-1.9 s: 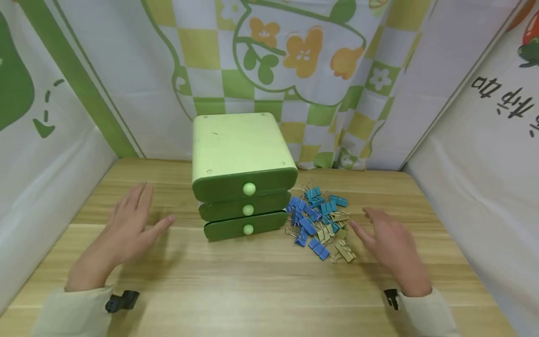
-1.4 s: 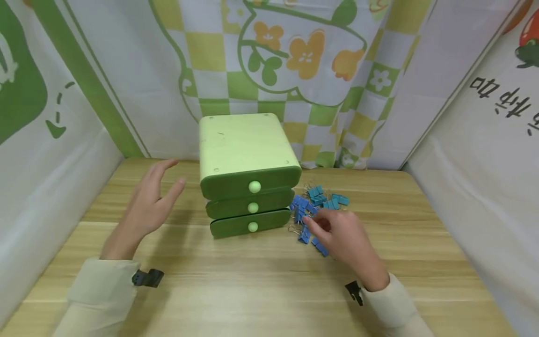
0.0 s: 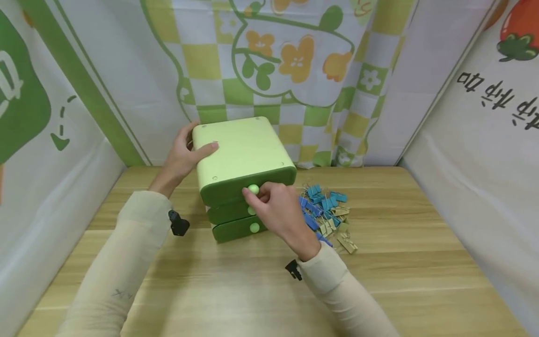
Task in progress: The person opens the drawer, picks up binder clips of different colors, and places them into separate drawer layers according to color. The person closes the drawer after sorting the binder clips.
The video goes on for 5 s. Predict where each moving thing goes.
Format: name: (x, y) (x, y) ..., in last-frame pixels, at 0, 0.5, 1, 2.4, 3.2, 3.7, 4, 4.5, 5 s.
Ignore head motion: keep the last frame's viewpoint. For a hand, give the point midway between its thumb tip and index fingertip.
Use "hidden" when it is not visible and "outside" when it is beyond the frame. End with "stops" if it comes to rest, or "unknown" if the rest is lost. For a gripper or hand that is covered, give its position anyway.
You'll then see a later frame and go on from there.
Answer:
dark green drawer with round knob: (250, 184) (247, 188) (252, 196) (259, 210) stops
left hand: (201, 133) (188, 140) (189, 139) (188, 140) (197, 150) (202, 171) stops
right hand: (244, 199) (243, 203) (250, 212) (264, 240) (299, 231) (318, 230) (318, 232) (314, 232) (313, 230)

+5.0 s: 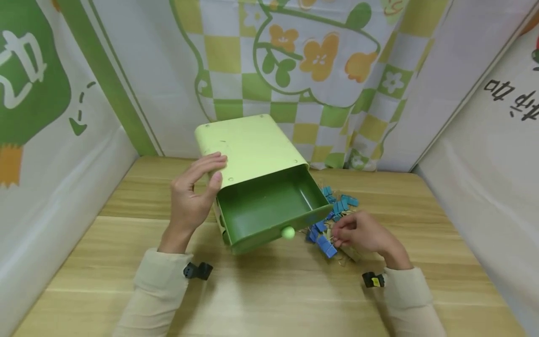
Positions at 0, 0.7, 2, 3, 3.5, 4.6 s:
blue binder clip: (327, 247) (337, 223) (306, 182) (243, 223) stops
right hand: (325, 232) (335, 214) (312, 170) (245, 207) (257, 195) (323, 203)

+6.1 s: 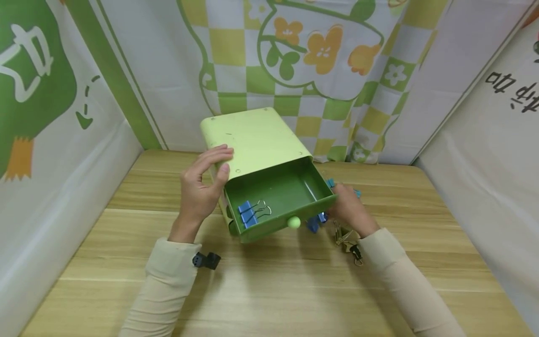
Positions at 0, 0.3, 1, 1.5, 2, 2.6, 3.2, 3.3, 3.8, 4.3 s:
blue binder clip: (323, 217) (323, 216) (332, 204) (335, 177) (332, 162) (299, 180) (279, 194) (276, 198) (276, 204) (279, 206)
right hand: (320, 207) (321, 209) (327, 190) (334, 177) (333, 163) (303, 171) (281, 184) (278, 187) (281, 184) (318, 159)

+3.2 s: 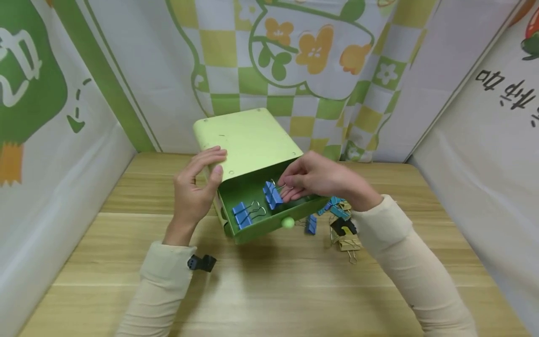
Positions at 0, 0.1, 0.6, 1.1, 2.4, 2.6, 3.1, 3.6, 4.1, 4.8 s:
blue binder clip: (273, 195) (270, 198) (270, 205) stops
blue binder clip: (312, 225) (312, 225) (312, 225) (312, 225) (312, 225) (311, 227) (312, 227) (313, 225) (319, 217) (329, 184)
right hand: (274, 185) (272, 188) (275, 184) (311, 159) (309, 210) (299, 212) (297, 216) (309, 217) (316, 212) (325, 182)

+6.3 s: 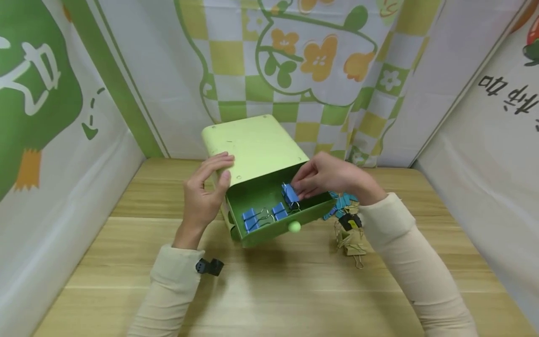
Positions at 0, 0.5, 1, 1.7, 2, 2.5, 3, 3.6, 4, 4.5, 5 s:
blue binder clip: hidden hidden hidden hidden hidden hidden hidden hidden (339, 200) (328, 181) (327, 166)
right hand: (287, 186) (293, 182) (321, 163) (326, 191) (324, 199) (323, 200) (323, 200) (324, 198) (326, 192) (328, 180) (328, 166)

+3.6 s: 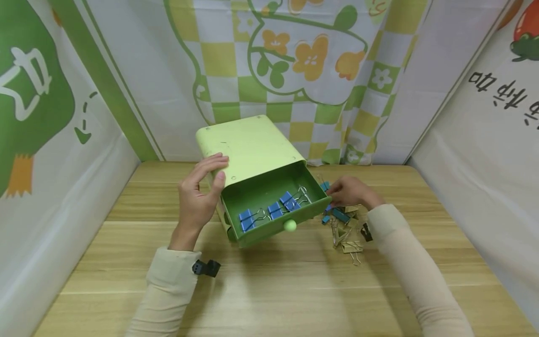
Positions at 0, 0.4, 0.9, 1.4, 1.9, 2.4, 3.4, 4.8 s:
blue binder clip: hidden (334, 199) (323, 180) (321, 165) (313, 164) (296, 177) (275, 186) (267, 193)
right hand: (320, 197) (321, 191) (323, 179) (322, 165) (315, 162) (298, 171) (278, 179) (300, 166)

